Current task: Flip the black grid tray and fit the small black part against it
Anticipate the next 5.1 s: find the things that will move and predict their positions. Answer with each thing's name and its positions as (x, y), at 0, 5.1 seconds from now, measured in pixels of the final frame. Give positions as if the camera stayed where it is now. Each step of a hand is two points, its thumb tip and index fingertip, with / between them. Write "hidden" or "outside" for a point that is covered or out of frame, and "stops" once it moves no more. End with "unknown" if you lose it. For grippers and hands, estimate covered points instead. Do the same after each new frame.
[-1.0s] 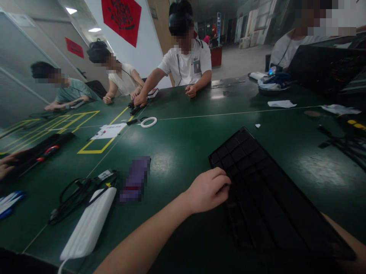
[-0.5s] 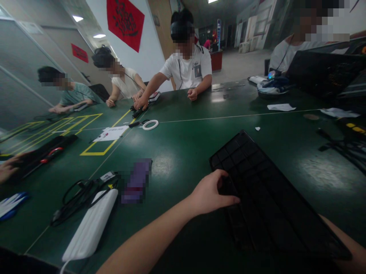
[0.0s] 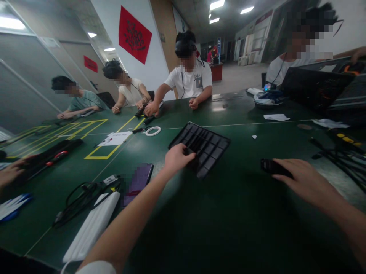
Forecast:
black grid tray: (200, 148) (215, 156)
left hand: (194, 155)/(186, 152) (208, 164)/(198, 153)

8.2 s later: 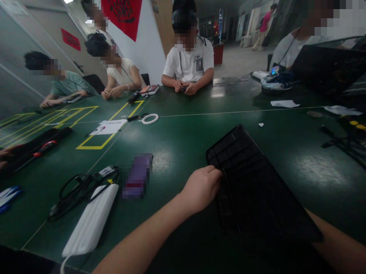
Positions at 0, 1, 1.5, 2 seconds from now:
black grid tray: (256, 189) (255, 187) (255, 187) (213, 147)
left hand: (218, 181)/(223, 184) (220, 179)/(226, 178) (219, 176)/(217, 169) (201, 155)/(193, 147)

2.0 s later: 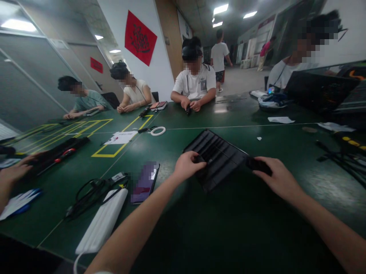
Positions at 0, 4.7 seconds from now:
black grid tray: (216, 158) (202, 150)
left hand: (204, 164)/(197, 157) (198, 156)/(191, 155)

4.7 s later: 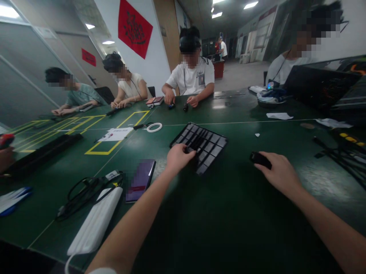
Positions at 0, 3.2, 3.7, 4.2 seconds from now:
black grid tray: (199, 147) (254, 188) (253, 189) (201, 150)
left hand: (195, 153)/(188, 153) (223, 181)/(225, 181) (232, 191)/(225, 172) (192, 155)/(185, 151)

